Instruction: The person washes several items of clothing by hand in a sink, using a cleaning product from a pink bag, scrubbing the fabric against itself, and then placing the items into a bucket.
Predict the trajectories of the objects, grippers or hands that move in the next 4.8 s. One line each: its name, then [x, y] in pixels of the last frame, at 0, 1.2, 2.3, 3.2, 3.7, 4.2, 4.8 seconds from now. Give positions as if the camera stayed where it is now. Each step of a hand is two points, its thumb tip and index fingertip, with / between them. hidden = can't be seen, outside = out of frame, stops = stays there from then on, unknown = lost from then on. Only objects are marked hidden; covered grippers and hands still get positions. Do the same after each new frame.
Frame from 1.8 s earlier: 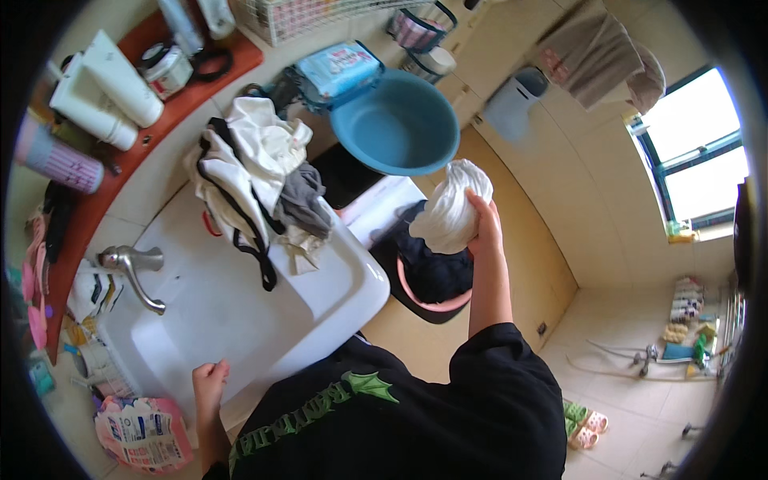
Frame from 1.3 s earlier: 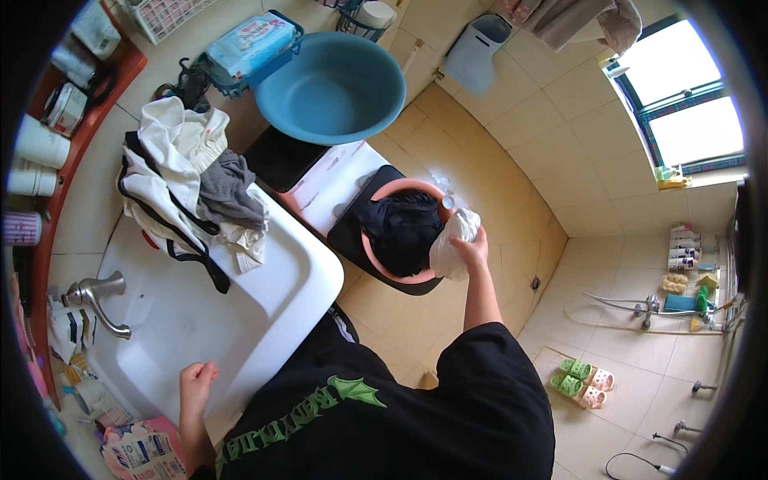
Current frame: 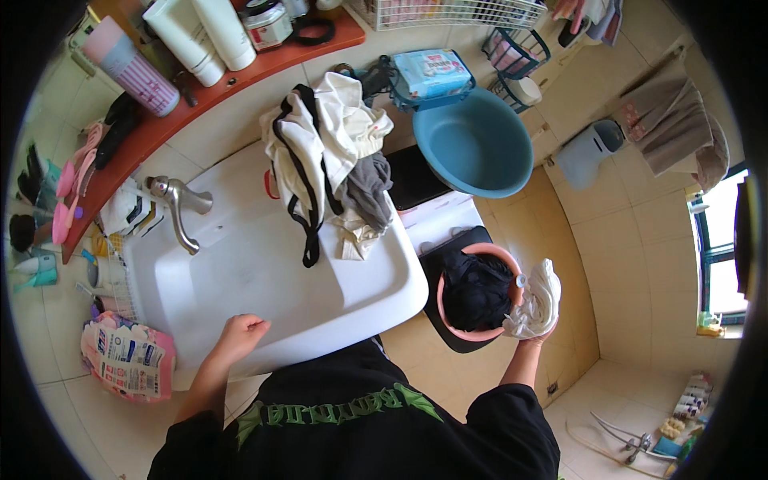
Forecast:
white garment: [535, 301] [244, 159] [226, 174] stops
white garment with black trim: [300, 156] [300, 156] [319, 151] [365, 260] [430, 299] [420, 286] [303, 136]
cream garment: [352, 126] [352, 126] [352, 126] [352, 126] [335, 129] [350, 186] [351, 187]
gray garment: [368, 188] [368, 188] [368, 188] [368, 188] [368, 188] [345, 266] [358, 271]
left hand: [268, 325]/[262, 328] [231, 192]/[230, 165] [291, 152]/[281, 136] [328, 322]/[347, 302] [346, 152]/[299, 111] [331, 223]/[334, 174] [271, 143]/[273, 102]
right hand: [546, 305]/[546, 281] [282, 205]/[278, 185] [376, 243]/[384, 216] [414, 241]/[387, 228] [470, 263]/[460, 246] [455, 262]/[457, 248] [430, 194]/[436, 187]

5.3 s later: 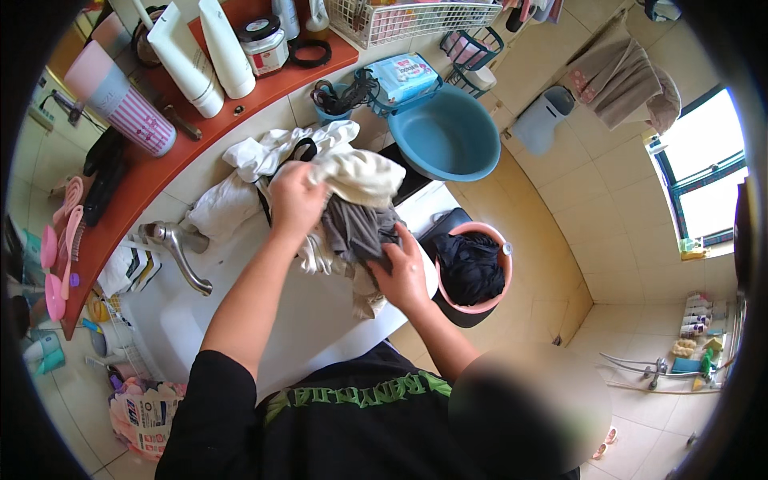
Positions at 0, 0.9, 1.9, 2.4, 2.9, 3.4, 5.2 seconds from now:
cream garment: [358, 180] [341, 194] [289, 219] stops
gray garment: [359, 232] [582, 243] [223, 333] [158, 365] [188, 380] [242, 357] [246, 324]
left hand: [320, 178]/[314, 166] [326, 184]/[310, 164] [190, 364]/[193, 345] [99, 391]/[101, 366] [169, 357]/[173, 334] [211, 354]/[206, 364] [224, 312]/[232, 303]
right hand: [371, 267]/[387, 246] [661, 245]/[653, 193] [276, 252]/[267, 218] [328, 183]/[306, 165] [233, 376]/[226, 353] [270, 291]/[276, 283] [274, 331]/[263, 279]

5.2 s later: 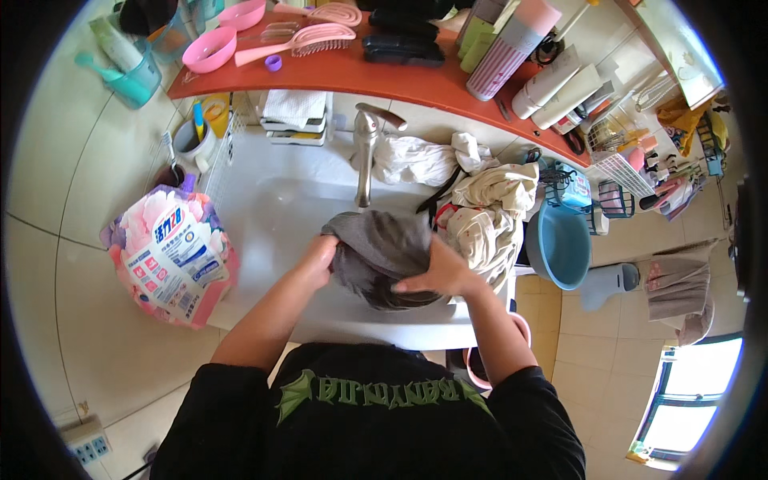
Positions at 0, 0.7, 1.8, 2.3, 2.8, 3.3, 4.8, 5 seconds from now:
gray garment: [382, 256] [370, 260] [373, 245] [397, 271] [359, 256] [396, 248] [393, 275] [362, 255]
left hand: [348, 229]/[356, 229] [342, 232]/[354, 232] [315, 233]/[324, 221] [469, 328]/[478, 316] [317, 214]/[323, 211] [359, 262]/[359, 255] [381, 288]/[384, 248] [347, 222]/[348, 215]
right hand: [403, 280]/[419, 235] [401, 273]/[404, 266] [438, 235]/[453, 225] [366, 263]/[361, 252] [410, 259]/[397, 262] [444, 241]/[410, 224] [373, 240]/[375, 248] [395, 280]/[404, 253]

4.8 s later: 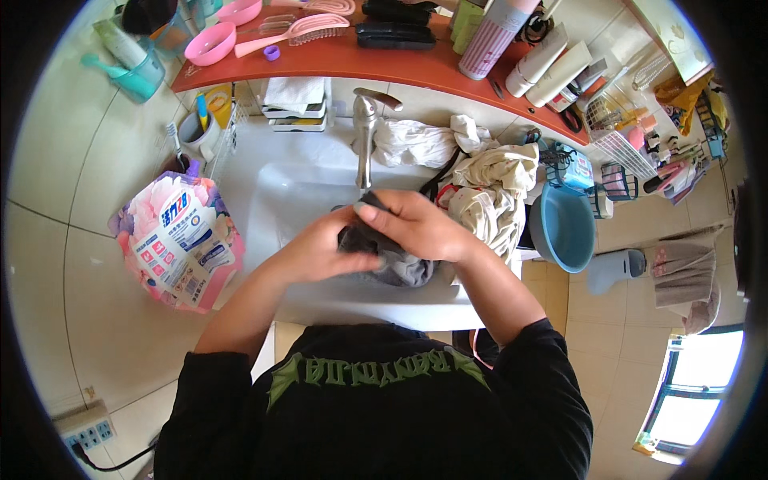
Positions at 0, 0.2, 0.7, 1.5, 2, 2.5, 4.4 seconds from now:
gray garment: [386, 250] [354, 230] [372, 226] [362, 233] [340, 225] [275, 211] [308, 148]
left hand: [375, 263]/[377, 224] [337, 198]/[338, 192] [326, 200]/[323, 198] [321, 225]/[312, 190] [330, 223]/[311, 185] [175, 153]/[159, 133] outside
right hand: [363, 215]/[367, 224] [388, 255]/[397, 228] [416, 162]/[379, 177] [387, 192]/[371, 230] [363, 178]/[315, 219] [359, 243]/[360, 227] [576, 50]/[545, 37]

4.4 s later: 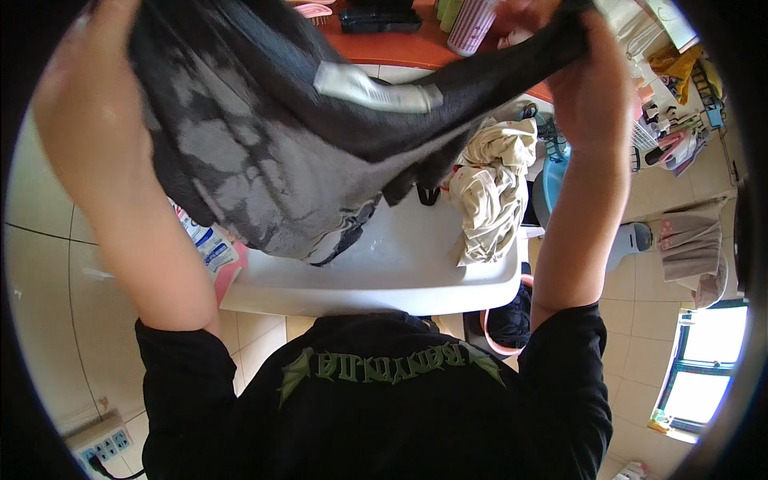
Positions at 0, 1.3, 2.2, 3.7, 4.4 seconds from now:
gray garment: [306, 132] [365, 86] [356, 234] [362, 208] [371, 220]
left hand: outside [107, 39]/[127, 5] [344, 231]/[345, 213] [381, 234]/[377, 216] [335, 212]/[324, 213]
right hand: [571, 22]/[538, 11] [623, 71]/[573, 26] [367, 241]/[368, 214] [394, 212]/[373, 224] [412, 195]/[402, 196]

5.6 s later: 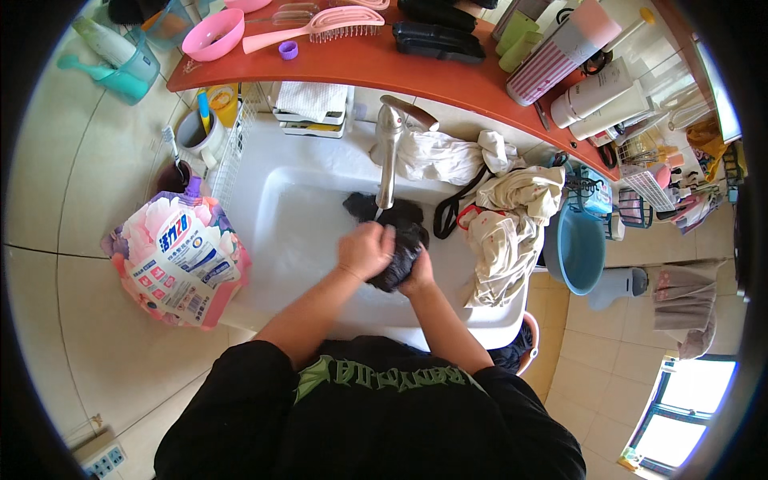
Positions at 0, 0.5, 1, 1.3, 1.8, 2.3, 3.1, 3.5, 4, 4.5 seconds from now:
gray garment: [396, 240] [374, 236] [374, 240] [383, 244] [378, 242] [385, 245] [390, 246] [398, 254] [391, 249] [386, 250]
left hand: [386, 234]/[374, 241] [364, 270]/[353, 240] [407, 288]/[411, 275] [351, 254]/[346, 248] [376, 269]/[382, 246] [425, 271]/[416, 262] [386, 268]/[377, 243] [433, 299]/[440, 278] [372, 227]/[363, 222] [381, 245]/[376, 230]
right hand: [413, 234]/[393, 232] [389, 250]/[374, 262] [409, 228]/[383, 226] [420, 227]/[411, 224] [414, 240]/[397, 242] [413, 227]/[394, 226] [393, 243]/[381, 248] [429, 219]/[399, 219] [433, 229]/[408, 225] [419, 237]/[415, 236]

